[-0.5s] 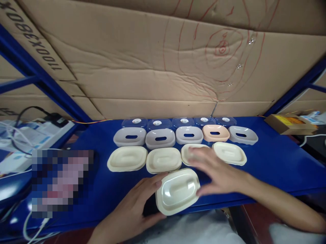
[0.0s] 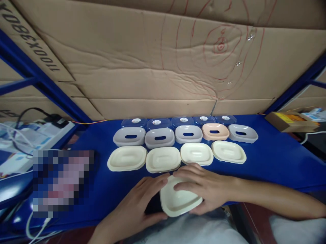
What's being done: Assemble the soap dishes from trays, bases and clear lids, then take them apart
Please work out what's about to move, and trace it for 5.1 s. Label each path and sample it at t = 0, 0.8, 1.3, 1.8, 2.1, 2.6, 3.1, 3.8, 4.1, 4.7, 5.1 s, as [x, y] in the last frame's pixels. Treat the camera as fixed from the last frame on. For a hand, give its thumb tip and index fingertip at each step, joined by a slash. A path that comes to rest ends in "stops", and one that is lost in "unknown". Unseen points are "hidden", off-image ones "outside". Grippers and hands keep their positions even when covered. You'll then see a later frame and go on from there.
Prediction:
cream soap dish base: [180, 197] [238, 165] [260, 154] [252, 153] [244, 153] stops
cream soap dish base: [127, 158] [127, 158] [127, 158] [127, 158] [127, 158] [121, 181] [163, 190] [163, 189] [155, 193] [165, 187] [163, 188]
grey slotted soap tray: [129, 136] [129, 136] [129, 136] [129, 136] [129, 136] [129, 136] [129, 136] [134, 140] [174, 168] [166, 188] [164, 190]
left hand: [165, 216]/[169, 179] [162, 202]/[169, 178] [162, 200]/[172, 181] [162, 201]/[172, 187] [141, 184]/[149, 171] [118, 198]/[123, 189] [161, 214]/[163, 204] [154, 213]/[158, 200] [152, 220]/[141, 191] [157, 217]/[151, 176] [157, 218]/[153, 177]

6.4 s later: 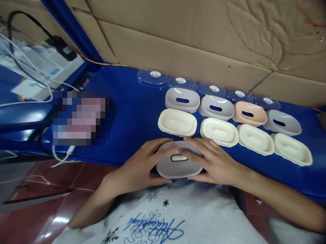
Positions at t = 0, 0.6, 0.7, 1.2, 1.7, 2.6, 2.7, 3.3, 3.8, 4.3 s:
grey slotted soap tray: [179, 160] [180, 156] [180, 156] [180, 156] [180, 158] [181, 154] [181, 154] [181, 156] stops
clear lid with sticker: [152, 77] [152, 77] [152, 77] [152, 77] [152, 77] [149, 80] [149, 80] [174, 116] [182, 157] [180, 156]
left hand: [170, 180]/[179, 147] [123, 135]/[111, 112] [103, 126]/[83, 105] [90, 122]/[85, 112] [165, 181]/[168, 138] [163, 169]/[171, 146] [162, 169]/[171, 146] [163, 170]/[165, 135] [164, 173]/[169, 140] [164, 173]/[169, 139]
right hand: [188, 176]/[179, 151] [188, 172]/[180, 149] [188, 172]/[180, 148] [187, 173]/[180, 149] [190, 177]/[181, 151] [147, 90]/[150, 77] [147, 91]/[148, 76] [177, 137]/[174, 108] [186, 179]/[183, 150] [187, 181]/[181, 150]

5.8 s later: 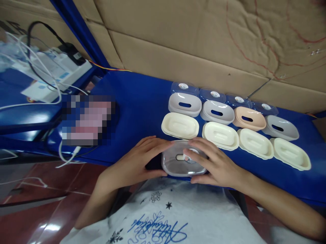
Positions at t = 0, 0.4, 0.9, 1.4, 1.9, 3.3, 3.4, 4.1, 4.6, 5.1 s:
cream soap dish base: [182, 158] [182, 159] [181, 159] [180, 161] [148, 154] [150, 87] stops
grey slotted soap tray: [184, 160] [184, 161] [184, 161] [183, 164] [148, 151] [150, 82] stops
clear lid with sticker: [184, 157] [185, 159] [184, 159] [183, 162] [148, 148] [149, 76] stops
cream soap dish base: [180, 126] [180, 126] [180, 126] [180, 126] [180, 126] [180, 126] [180, 126] [188, 139] [174, 133] [169, 129]
left hand: [168, 173]/[176, 145] [167, 174]/[177, 146] [168, 177]/[173, 143] [165, 181]/[174, 147] [133, 169]/[134, 140] [172, 105]/[173, 92] [180, 116]/[177, 108] [180, 154]/[190, 132] [165, 146]/[177, 118] [161, 144]/[169, 119]
right hand: [189, 183]/[183, 152] [189, 184]/[184, 152] [189, 181]/[184, 153] [191, 192]/[184, 154] [192, 178]/[184, 153] [191, 174]/[184, 157] [191, 174]/[184, 157] [207, 157]/[202, 147] [191, 115]/[190, 97] [187, 119]/[185, 101]

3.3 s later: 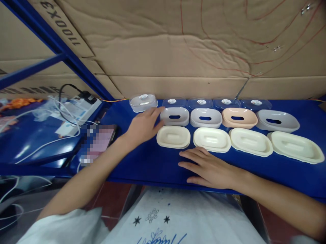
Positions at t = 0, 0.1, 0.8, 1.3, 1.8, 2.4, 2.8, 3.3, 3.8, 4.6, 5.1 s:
cream soap dish base: [173, 137] [173, 137] [182, 148] [168, 144] [164, 141] [166, 146] [168, 149] [176, 155] [185, 164] [187, 164] [188, 162]
grey slotted soap tray: [175, 117] [175, 117] [175, 117] [175, 117] [174, 118] [170, 134] [168, 139] [174, 155] [184, 165] [186, 166] [187, 164]
left hand: [161, 120]/[161, 109] [169, 128]/[167, 121] [175, 164]/[181, 141] [160, 157]/[168, 130] [157, 157]/[162, 133] [161, 151]/[165, 121] [162, 154]/[168, 125] [166, 172]/[178, 140] [173, 182]/[187, 148] [174, 181]/[187, 147] [176, 183]/[189, 146]
right hand: [186, 182]/[178, 166] [186, 182]/[179, 165] [196, 162]/[190, 153] [181, 125]/[178, 110] [178, 129]/[175, 114] [176, 146]/[169, 129] [175, 151]/[166, 133] [187, 175]/[170, 150] [215, 145]/[216, 150] [203, 159]/[202, 155] [199, 185]/[187, 155]

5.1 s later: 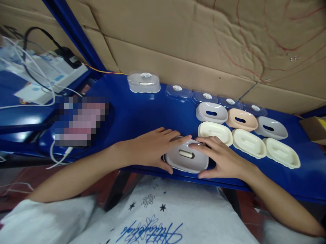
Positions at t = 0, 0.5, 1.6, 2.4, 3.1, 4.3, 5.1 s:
cream soap dish base: [186, 154] [186, 154] [185, 154] [182, 149] [183, 149] hidden hidden
clear lid with sticker: [179, 92] [179, 92] [175, 93] [191, 150] [187, 149] stops
left hand: [172, 173]/[191, 138] [173, 171]/[190, 138] [174, 171]/[190, 137] [179, 169]/[185, 128] [176, 168]/[188, 130] [176, 166]/[194, 138] [177, 164]/[193, 138]
right hand: [196, 177]/[188, 147] [186, 115]/[181, 97] [176, 104]/[176, 87] [195, 165]/[194, 140] [192, 169]/[188, 140] [190, 170]/[188, 140] [188, 171]/[186, 141]

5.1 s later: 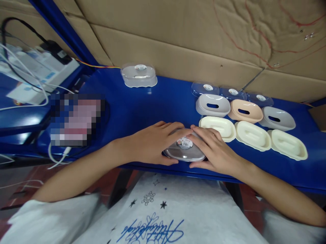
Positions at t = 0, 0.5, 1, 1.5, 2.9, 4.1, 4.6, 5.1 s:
cream soap dish base: hidden hidden hidden [173, 136] [172, 90] stops
grey slotted soap tray: [185, 150] [186, 152] [186, 151] [173, 134] [172, 84] stops
clear lid with sticker: [185, 145] [185, 146] [185, 146] [173, 131] [172, 78] stops
cream soap dish base: [218, 128] [218, 128] [218, 128] [218, 128] [218, 126] [199, 144] [200, 142] [196, 137]
grey slotted soap tray: [213, 106] [213, 106] [213, 106] [213, 106] [213, 106] [209, 113] [212, 117] [212, 123]
left hand: [177, 160]/[193, 133] [179, 168]/[196, 132] [177, 164]/[196, 131] [164, 145]/[175, 123] [209, 147]/[215, 123] [191, 159]/[203, 132] [190, 156]/[210, 125] [192, 146]/[207, 112]
right hand: [189, 167]/[186, 136] [191, 167]/[185, 138] [191, 167]/[185, 138] [190, 157]/[186, 132] [213, 130]/[211, 133] [211, 126]/[210, 114] [213, 128]/[218, 107] [215, 140]/[217, 114]

